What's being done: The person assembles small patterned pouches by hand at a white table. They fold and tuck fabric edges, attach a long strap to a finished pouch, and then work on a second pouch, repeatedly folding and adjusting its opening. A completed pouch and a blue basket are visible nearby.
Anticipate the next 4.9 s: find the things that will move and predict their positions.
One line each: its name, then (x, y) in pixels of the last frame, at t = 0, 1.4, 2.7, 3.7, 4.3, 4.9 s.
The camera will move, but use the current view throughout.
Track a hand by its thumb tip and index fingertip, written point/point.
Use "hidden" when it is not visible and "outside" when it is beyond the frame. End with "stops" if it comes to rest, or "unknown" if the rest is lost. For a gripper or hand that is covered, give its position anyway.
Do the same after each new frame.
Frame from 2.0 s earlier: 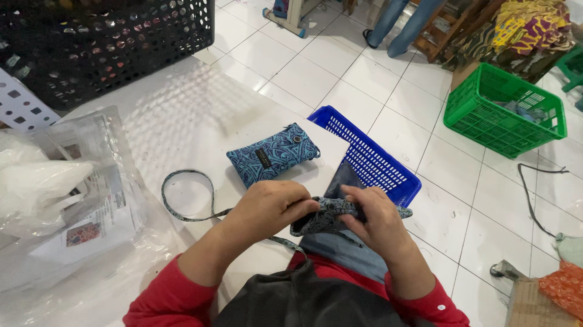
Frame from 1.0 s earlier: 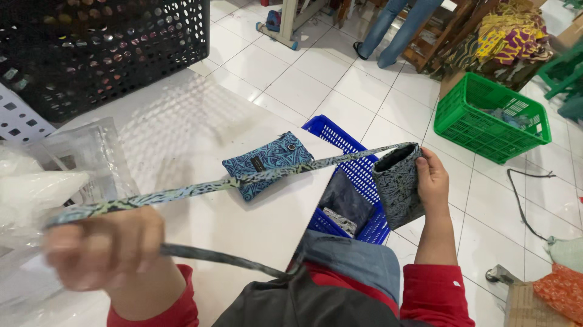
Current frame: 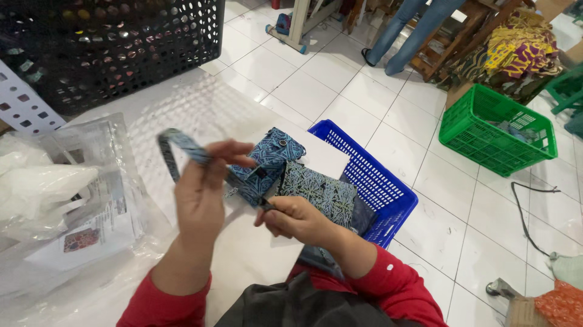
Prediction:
grey-green patterned pouch: (319, 193) (319, 193) (319, 193) (319, 193) (349, 213) (319, 220)
long patterned fabric strap: (178, 139) (142, 113) (168, 107) (140, 114) (128, 116) (127, 111)
left hand: (219, 162)/(231, 142) (284, 195)/(284, 186) (336, 214)/(336, 211) (290, 173)/(291, 171) (306, 195)/(304, 187) (316, 208)/(310, 208)
right hand: (265, 215)/(258, 224) (381, 215)/(384, 210) (336, 217)/(339, 212) (305, 205)/(310, 196) (314, 192)/(312, 178) (323, 207)/(324, 184)

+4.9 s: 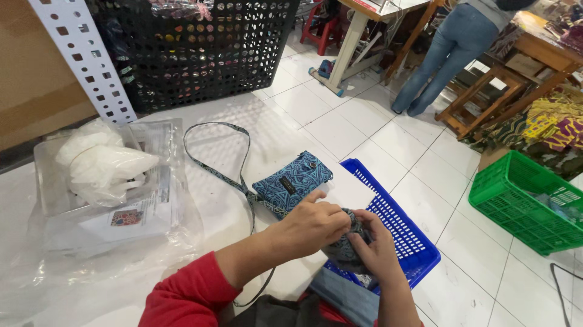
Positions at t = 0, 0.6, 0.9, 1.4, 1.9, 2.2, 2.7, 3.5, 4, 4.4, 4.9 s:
grey-green patterned pouch: (346, 245) (351, 289) (346, 284) (349, 283) (353, 286) (351, 286) (352, 288) (360, 297) (369, 300) (350, 294) (352, 315)
long patterned fabric strap: (202, 124) (215, 130) (222, 136) (233, 137) (242, 137) (244, 137) (249, 139) (265, 138) (332, 218) hidden hidden
left hand: (347, 230)/(341, 229) (352, 269)/(353, 262) (350, 264)/(350, 258) (351, 277)/(351, 272) (361, 269)/(357, 264) (358, 263)/(351, 262) (361, 261)/(358, 265) (364, 277)/(363, 273) (351, 272)/(355, 267) (329, 264)/(325, 263) (332, 275)/(325, 275)
right hand: (351, 234)/(354, 212) (370, 284)/(368, 266) (359, 272)/(358, 260) (372, 279)/(365, 265) (367, 260)/(364, 258) (367, 254)/(352, 248) (372, 261)/(355, 248) (367, 288)/(354, 258) (354, 282)/(358, 258) (351, 275)/(352, 259) (352, 290)/(348, 277)

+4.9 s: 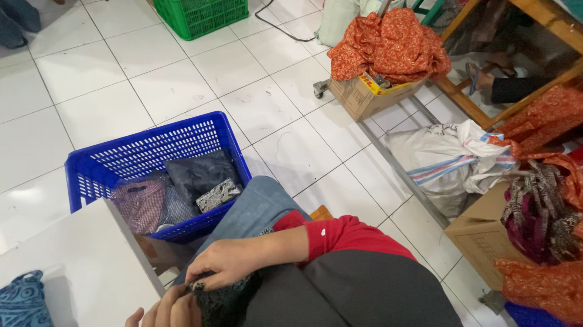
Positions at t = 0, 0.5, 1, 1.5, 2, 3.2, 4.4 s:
grey-green patterned pouch: (223, 300) (222, 299) (224, 298) (224, 297) (221, 297) (213, 280) (217, 275)
left hand: (187, 293)/(184, 302) (189, 298)/(184, 298) (196, 299)/(190, 295) (199, 294)/(192, 291) (200, 294)/(193, 292) (189, 286)/(183, 288) (191, 291)/(188, 285)
right hand: (200, 291)/(188, 286) (202, 296)/(193, 288) (207, 297)/(200, 290) (208, 292)/(199, 288) (208, 296)/(199, 290) (213, 269)/(208, 269) (212, 253)/(205, 248)

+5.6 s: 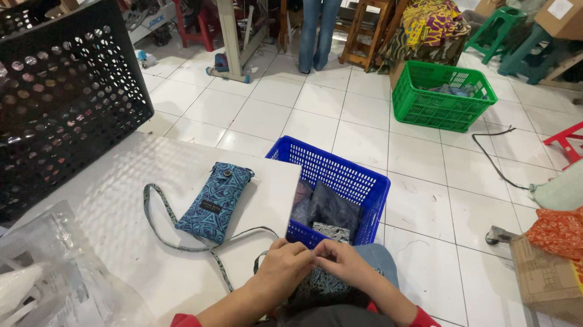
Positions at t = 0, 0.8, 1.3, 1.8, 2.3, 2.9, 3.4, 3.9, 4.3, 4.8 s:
long patterned fabric strap: (150, 185) (150, 186) (148, 188) (145, 190) (140, 192) stops
left hand: (313, 267)/(310, 263) (311, 256)/(308, 254) (311, 259)/(307, 257) (312, 256)/(308, 256) (310, 258)/(307, 256) (314, 265)/(308, 262) (312, 259)/(309, 257) stops
right hand: (314, 260)/(314, 259) (317, 261)/(315, 255) (315, 263)/(314, 258) (321, 260)/(317, 253) (323, 257)/(316, 251) (323, 251)/(320, 251) (322, 255)/(322, 254) (322, 256)/(319, 254) (324, 263)/(318, 253) (319, 259)/(317, 250)

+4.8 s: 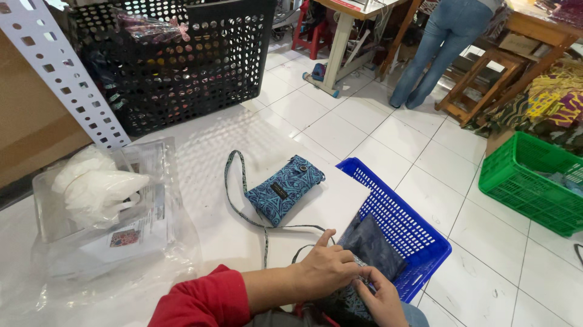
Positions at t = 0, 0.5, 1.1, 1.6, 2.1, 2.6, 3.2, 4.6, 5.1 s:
grey-green patterned pouch: (348, 298) (348, 299) (347, 295) (348, 294) (349, 298) (345, 299) (338, 297) (346, 255) (344, 260)
left hand: (355, 276)/(359, 271) (354, 273)/(351, 270) (353, 271)/(351, 271) (348, 270)/(348, 269) (349, 273)/(345, 273) (347, 274)/(345, 273) (342, 281)/(341, 280) (337, 242)/(338, 237) (338, 247)/(339, 241)
right hand: (355, 283)/(355, 273) (354, 281)/(356, 275) (355, 283)/(359, 281) (356, 281)/(361, 277) (356, 280)/(357, 279) (354, 282)/(355, 283) (350, 282)/(352, 281) (352, 243)/(355, 243) (352, 248)/(354, 247)

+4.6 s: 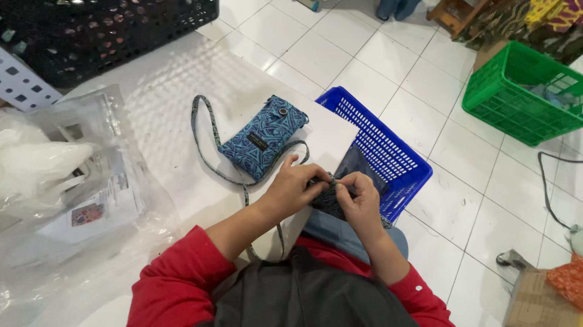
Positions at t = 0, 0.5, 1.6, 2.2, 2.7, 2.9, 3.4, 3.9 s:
grey-green patterned pouch: (333, 199) (332, 204) (341, 233) (331, 222) (329, 220) (329, 222) (328, 214) (353, 187)
long patterned fabric strap: (200, 97) (204, 99) (199, 98) (194, 94) (187, 93) (186, 94) (186, 96) (203, 99)
left hand: (324, 187)/(325, 181) (325, 193)/(326, 186) (331, 205)/(329, 203) (333, 212)/(329, 211) (332, 212)/(330, 213) (332, 213)/(332, 211) (334, 218)/(334, 213) (347, 213)/(348, 174)
right hand: (340, 185)/(343, 185) (339, 191)/(341, 189) (340, 211)/(330, 188) (344, 219)/(342, 206) (341, 218)/(341, 208) (338, 219)/(339, 209) (338, 223)/(341, 216) (376, 188)/(377, 178)

